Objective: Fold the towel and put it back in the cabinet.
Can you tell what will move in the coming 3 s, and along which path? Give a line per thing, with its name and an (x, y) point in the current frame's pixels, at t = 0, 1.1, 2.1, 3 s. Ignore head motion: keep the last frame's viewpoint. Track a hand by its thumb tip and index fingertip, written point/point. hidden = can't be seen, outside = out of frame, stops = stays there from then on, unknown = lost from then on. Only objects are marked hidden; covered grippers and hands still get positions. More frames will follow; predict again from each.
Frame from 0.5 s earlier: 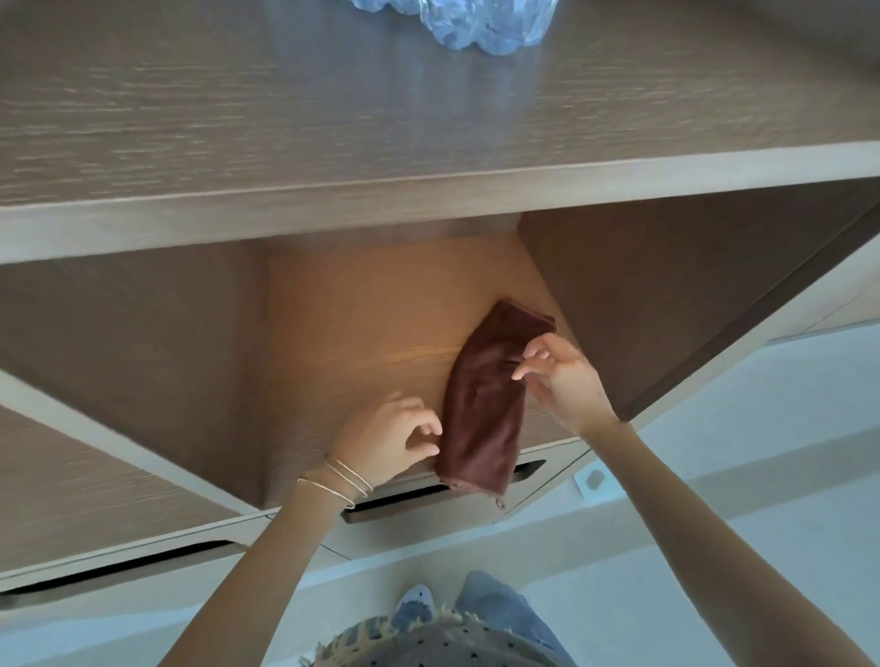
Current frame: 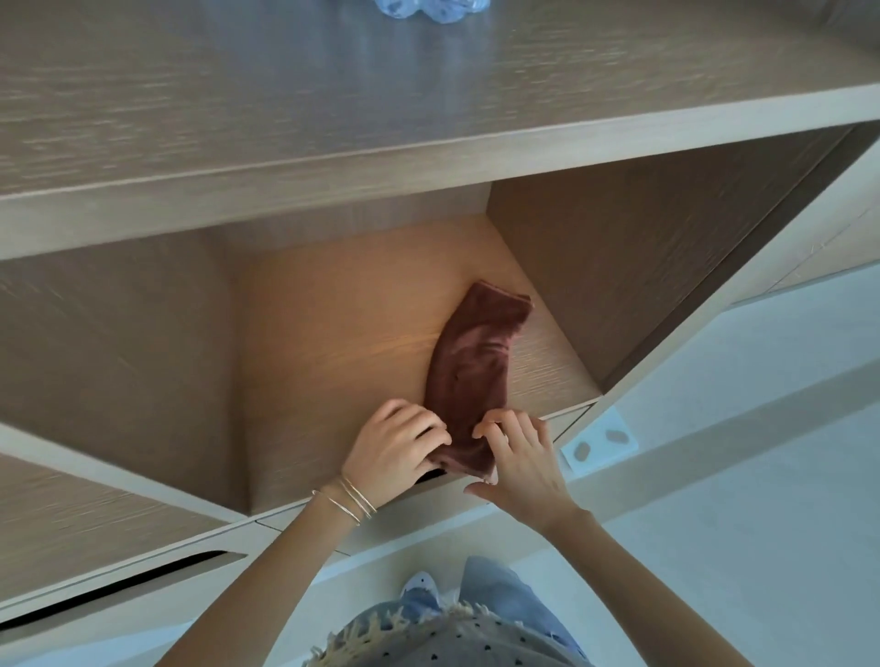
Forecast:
dark reddish-brown towel: (472, 374) (470, 365) (481, 345) (472, 244)
left hand: (436, 455)/(444, 444) (451, 339)/(452, 323) (462, 391)/(467, 332) (457, 285)/(463, 260)
right hand: (468, 509)/(480, 437) (498, 348)/(497, 329) (510, 381)/(501, 368) (513, 247)/(500, 238)

